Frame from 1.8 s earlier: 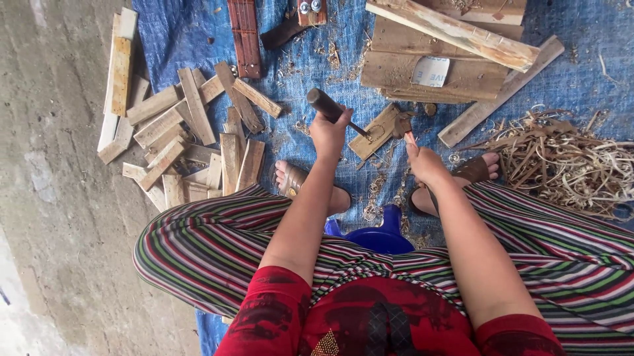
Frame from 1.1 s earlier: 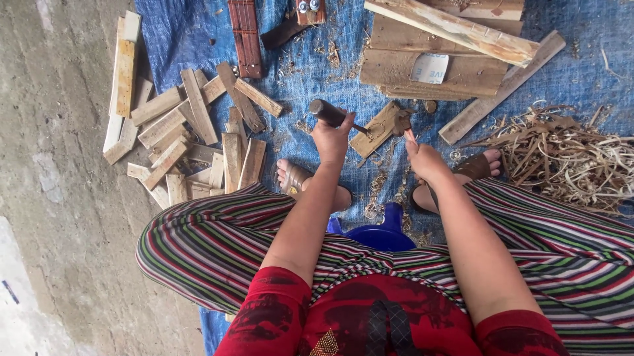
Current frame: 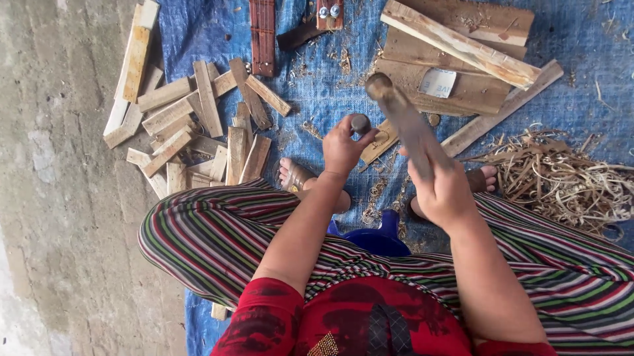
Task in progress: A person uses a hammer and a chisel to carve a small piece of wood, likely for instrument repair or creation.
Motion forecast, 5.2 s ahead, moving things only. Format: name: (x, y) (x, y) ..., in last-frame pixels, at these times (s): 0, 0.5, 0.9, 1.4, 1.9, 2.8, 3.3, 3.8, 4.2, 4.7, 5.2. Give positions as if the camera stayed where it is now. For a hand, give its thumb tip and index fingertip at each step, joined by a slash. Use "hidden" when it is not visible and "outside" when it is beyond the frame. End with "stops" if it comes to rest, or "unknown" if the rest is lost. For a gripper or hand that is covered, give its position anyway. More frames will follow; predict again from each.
dark-handled chisel: (361, 126) (369, 126) (364, 127) (351, 123) (329, 134) (335, 136) (332, 144) (332, 144) (332, 144) (351, 133) (346, 126)
claw hammer: (416, 143) (422, 162) (406, 143) (408, 145) (413, 145) (411, 144) stops
left hand: (378, 131)/(358, 118) (386, 134)/(365, 121) (382, 136)/(365, 122) (355, 126)/(348, 117) (310, 119)/(300, 122) (322, 131)/(312, 124) (383, 151)/(372, 136) (381, 145)/(371, 135) (374, 140)/(371, 137) (349, 140)/(341, 131) (337, 139)/(325, 125)
right hand: (413, 149)/(402, 146) (404, 170)/(404, 167) (404, 145)/(402, 159) (409, 146)/(407, 164) stops

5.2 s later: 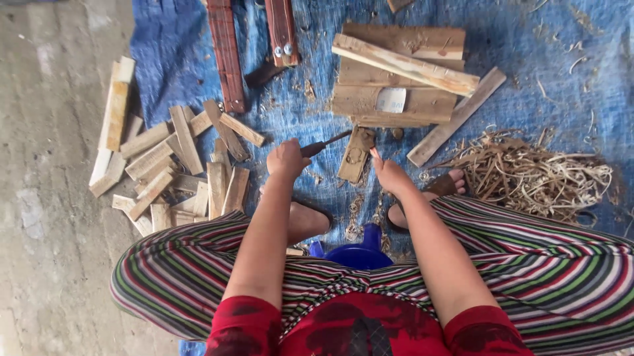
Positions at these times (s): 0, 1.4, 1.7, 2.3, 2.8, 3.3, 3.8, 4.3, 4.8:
dark-handled chisel: (315, 148) (308, 163) (307, 163) (299, 149) (302, 151) (300, 153) (303, 154) stops
claw hammer: (375, 155) (368, 159) (370, 158) (372, 161) (373, 161) (372, 160) (372, 161) (373, 161) (370, 141)
left hand: (309, 162)/(297, 151) (307, 169)/(300, 163) (310, 170)/(300, 162) (308, 150)/(289, 145) (302, 145)/(282, 151) (293, 147)/(279, 147) (310, 158)/(292, 148) (314, 157)/(293, 148) (320, 152)/(303, 143)
right hand: (377, 159)/(377, 175) (368, 164)/(371, 177) (369, 162)/(371, 174) (368, 167)/(373, 177) (368, 168)/(374, 176) (367, 169)/(374, 177) (366, 168)/(374, 176) (367, 169)/(374, 176) (368, 146)/(367, 159)

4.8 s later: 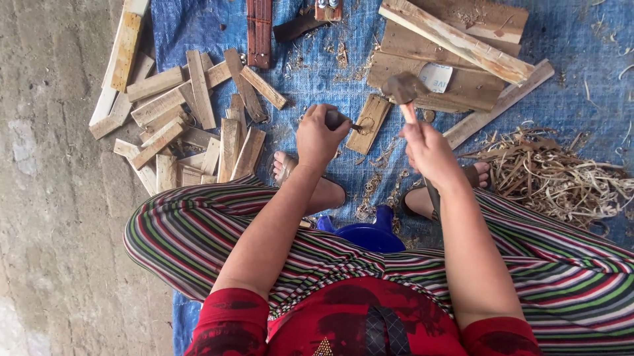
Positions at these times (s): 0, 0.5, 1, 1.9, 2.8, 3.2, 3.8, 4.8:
dark-handled chisel: (337, 121) (347, 123) (355, 126) (354, 123) (341, 106) (318, 111) (354, 115) (358, 120)
claw hammer: (411, 121) (373, 136) (377, 143) (411, 139) (389, 149) (389, 152) (390, 148) (385, 135)
left hand: (351, 125)/(334, 112) (367, 130)/(352, 113) (369, 139)/(358, 121) (369, 131)/(356, 118) (352, 114)/(346, 104) (320, 103)/(310, 105) (367, 124)/(357, 114) (371, 133)/(359, 122)
right hand: (409, 125)/(402, 140) (377, 148)/(375, 161) (378, 144)/(376, 161) (412, 144)/(400, 161) (391, 149)/(389, 168) (389, 154)/(388, 172) (394, 148)/(388, 165) (388, 147)/(384, 154)

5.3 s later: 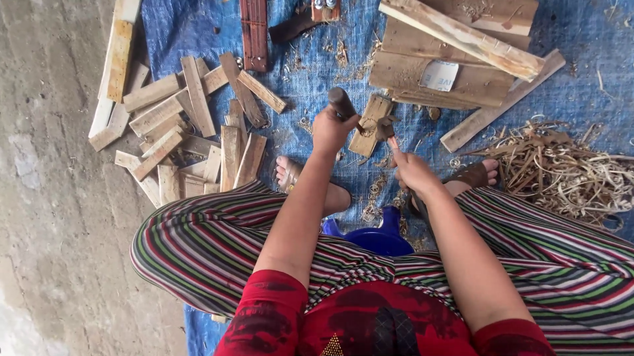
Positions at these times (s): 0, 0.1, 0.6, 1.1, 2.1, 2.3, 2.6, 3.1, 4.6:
dark-handled chisel: (345, 109) (341, 106) (310, 116) (352, 108) (374, 121) (377, 130) (381, 122) (362, 105) (381, 123)
claw hammer: (395, 146) (393, 147) (396, 151) (396, 150) (417, 149) (400, 144) (426, 143) (422, 140) (453, 161)
left hand: (360, 117)/(348, 116) (355, 112)/(345, 110) (319, 111)/(310, 115) (366, 124)/(357, 122) (371, 135)/(374, 119) (372, 141)/(378, 124) (374, 136)/(378, 117) (374, 123)/(362, 118) (372, 137)/(373, 126)
right hand: (398, 148)/(392, 167) (395, 150)/(390, 167) (397, 151)/(394, 168) (398, 150)/(393, 167) (420, 171)/(403, 169) (405, 149)/(399, 162) (426, 152)/(410, 163) (422, 142)/(410, 159) (444, 167)/(428, 172)

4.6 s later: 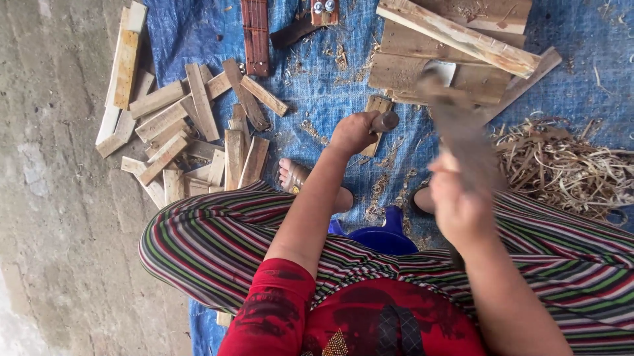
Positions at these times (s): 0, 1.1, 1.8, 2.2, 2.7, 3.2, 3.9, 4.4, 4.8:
dark-handled chisel: (383, 123) (343, 109) (326, 120) (352, 112) (361, 116) (374, 115) (377, 119) (377, 119) (374, 111)
claw hammer: (456, 153) (435, 142) (404, 153) (403, 152) (403, 153) (423, 132) (441, 146) (424, 134) (398, 157)
left hand: (375, 136)/(375, 126) (359, 118)/(350, 120) (340, 124)/(335, 122) (367, 125)/(363, 122) (373, 131)/(365, 129) (378, 131)/(368, 128) (379, 134)/(369, 129) (385, 136)/(371, 124) (386, 124)/(375, 115)
right hand: (447, 159)/(432, 166) (435, 141)/(420, 159) (404, 154)/(400, 169) (404, 153)/(399, 167) (403, 153)/(399, 167) (426, 133)/(409, 146) (430, 162)/(413, 163) (425, 135)/(408, 154) (398, 158)/(392, 171)

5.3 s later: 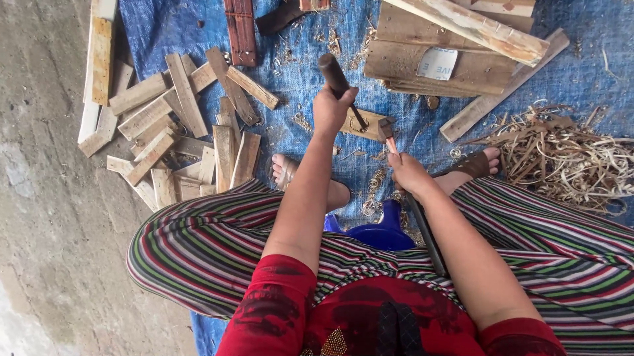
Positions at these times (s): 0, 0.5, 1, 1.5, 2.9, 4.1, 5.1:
dark-handled chisel: (340, 87) (315, 108) (374, 107) (367, 105) (367, 114) (367, 114) (387, 115)
claw hammer: (394, 150) (395, 151) (394, 148) (395, 148) (395, 146) (396, 146) (443, 168)
left hand: (356, 91)/(348, 89) (319, 101)/(312, 104) (377, 124)/(376, 110) (367, 125)/(371, 109) (368, 124)/(381, 115) (367, 126)/(382, 117) (384, 128)/(393, 118)
right hand: (393, 154)/(390, 165) (393, 153)/(390, 165) (393, 151)/(390, 163) (393, 150)/(391, 162) (393, 150)/(391, 161) (393, 149)/(391, 159) (439, 184)/(421, 179)

